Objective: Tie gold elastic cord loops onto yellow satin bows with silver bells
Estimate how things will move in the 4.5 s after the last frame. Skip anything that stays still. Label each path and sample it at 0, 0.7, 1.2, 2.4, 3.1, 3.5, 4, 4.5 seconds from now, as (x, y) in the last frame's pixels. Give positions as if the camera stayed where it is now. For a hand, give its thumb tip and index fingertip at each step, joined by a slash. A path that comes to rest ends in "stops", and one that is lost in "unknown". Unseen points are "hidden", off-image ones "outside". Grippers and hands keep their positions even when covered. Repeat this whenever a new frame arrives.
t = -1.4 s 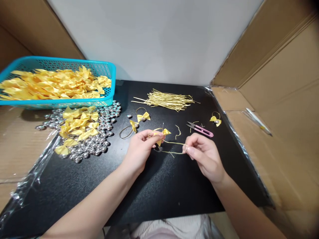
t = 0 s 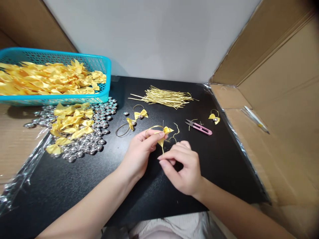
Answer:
thin gold elastic cord: (163, 153) (165, 154) (167, 152) (166, 152) (166, 152) (164, 152) (167, 165) (185, 145)
right hand: (163, 156)/(161, 160) (165, 150)/(169, 151) (168, 152)/(172, 161) (170, 144)/(171, 153) (170, 144)/(171, 152) (162, 157)/(169, 162) (178, 231)/(189, 217) (201, 158)/(209, 170)

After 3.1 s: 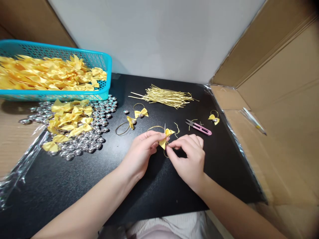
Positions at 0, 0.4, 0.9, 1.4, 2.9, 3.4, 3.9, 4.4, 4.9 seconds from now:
yellow satin bow with silver bell: (165, 137) (163, 135) (161, 132) (161, 135) (142, 122) (142, 120) (167, 135) stops
thin gold elastic cord: (166, 151) (164, 151) (168, 164) (185, 145) (162, 143) (154, 146) (164, 149) (165, 148) (166, 147)
left hand: (168, 134)/(164, 140) (165, 136)/(163, 138) (162, 130)/(160, 135) (164, 136)/(162, 138) (145, 120)/(142, 123) (145, 120)/(140, 124) (170, 136)/(165, 139) stops
right hand: (170, 143)/(171, 151) (162, 156)/(169, 161) (179, 230)/(189, 216) (202, 157)/(209, 169) (185, 174)/(192, 182) (196, 163)/(193, 158) (165, 146)/(165, 146) (172, 143)/(170, 147) (174, 143)/(173, 148)

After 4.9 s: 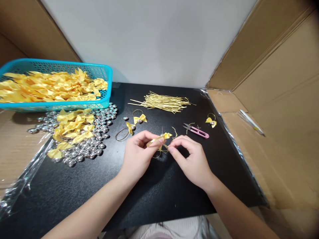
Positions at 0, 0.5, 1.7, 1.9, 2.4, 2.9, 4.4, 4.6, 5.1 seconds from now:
yellow satin bow with silver bell: (163, 139) (158, 135) (139, 124) (138, 125) (143, 127) (143, 128) (149, 131) stops
thin gold elastic cord: (163, 151) (164, 151) (160, 143) (160, 146) (150, 147) (150, 149) (152, 146) (155, 146) (155, 145)
left hand: (165, 141)/(160, 144) (159, 136)/(154, 139) (141, 125)/(137, 127) (139, 125)/(136, 127) (145, 127)/(140, 129) (145, 129)/(141, 129) (149, 133)/(146, 133) stops
right hand: (171, 147)/(171, 152) (168, 156)/(173, 162) (180, 157)/(182, 161) (179, 161)/(182, 165) (167, 156)/(164, 151) (158, 149)/(156, 145) (160, 137)/(158, 143) stops

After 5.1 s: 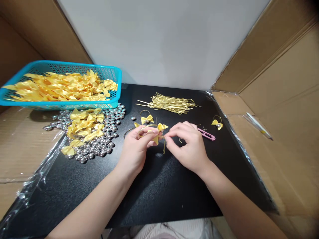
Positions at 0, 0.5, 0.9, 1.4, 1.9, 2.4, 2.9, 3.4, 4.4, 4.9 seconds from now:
yellow satin bow with silver bell: (159, 131) (159, 131) (159, 131) (160, 132) (161, 132) (161, 133) (162, 134) (161, 135) (151, 130) (146, 128)
thin gold elastic cord: (164, 145) (164, 146) (164, 146) (162, 147) (165, 148) (164, 148) (164, 151) (162, 150) (166, 138) (165, 133)
left hand: (161, 132)/(156, 134) (161, 132)/(155, 133) (161, 132)/(154, 133) (163, 133)/(157, 134) (163, 132)/(157, 135) (164, 134)/(157, 135) (166, 135)/(159, 136) (165, 135)/(157, 138) (152, 128)/(146, 132) (147, 125)/(142, 128)
right hand: (168, 136)/(166, 143) (167, 137)/(166, 144) (168, 136)/(166, 144) (168, 137)/(168, 143) (169, 135)/(168, 141) (169, 135)/(167, 141) (167, 138)/(165, 143) (168, 141)/(168, 145) (177, 141)/(176, 142) (183, 134)/(171, 135)

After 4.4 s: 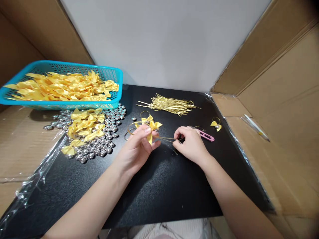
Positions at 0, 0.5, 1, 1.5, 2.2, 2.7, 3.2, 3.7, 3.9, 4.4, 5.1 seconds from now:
yellow satin bow with silver bell: (152, 130) (148, 128) (154, 130) (154, 129) (158, 131) (168, 143) (168, 141) (162, 135) (164, 137) (167, 143) (164, 139)
thin gold elastic cord: (166, 139) (166, 133) (166, 136) (167, 156) (160, 149) (167, 154) (166, 155) (162, 154) (164, 155) stops
left hand: (154, 128)/(148, 132) (149, 125)/(143, 128) (155, 128)/(149, 131) (158, 130)/(150, 132) (160, 131)/(153, 134) (173, 145)/(165, 148) (171, 143)/(165, 146) (165, 137)/(158, 141) (166, 138)/(161, 141) (171, 146)/(165, 148) (167, 141)/(163, 145)
right hand: (177, 141)/(176, 142) (183, 135)/(172, 136) (176, 142)/(164, 133) (172, 188)/(154, 154) (182, 130)/(183, 130) (177, 131)/(171, 132) (178, 131)/(178, 135) (161, 151)/(163, 153) (168, 144)/(171, 148) (181, 136)/(180, 138) (184, 149)/(177, 152)

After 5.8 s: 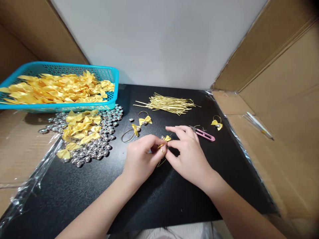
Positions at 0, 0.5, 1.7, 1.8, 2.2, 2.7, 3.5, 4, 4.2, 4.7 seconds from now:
yellow satin bow with silver bell: (164, 141) (163, 140) (166, 147) (166, 147) (165, 145) (163, 142) (162, 141) (174, 161) (170, 155) (160, 138)
thin gold elastic cord: (161, 162) (164, 159) (181, 146) (181, 146) (186, 149) (179, 147) (174, 139) (184, 153) (179, 150) (171, 141)
left hand: (163, 145)/(165, 148) (165, 144)/(163, 146) (166, 150)/(165, 154) (166, 150)/(165, 155) (165, 148)/(163, 153) (163, 146)/(162, 150) (164, 144)/(160, 146) (172, 162)/(170, 168) (170, 158)/(163, 162) (162, 141)/(155, 144)
right hand: (167, 148)/(163, 150) (164, 147)/(164, 153) (183, 130)/(183, 136) (180, 133)/(183, 138) (198, 135)/(209, 144) (182, 142)/(198, 152) (178, 134)/(185, 146) (177, 136)/(183, 147) (173, 139)/(181, 149) (170, 138)/(177, 147)

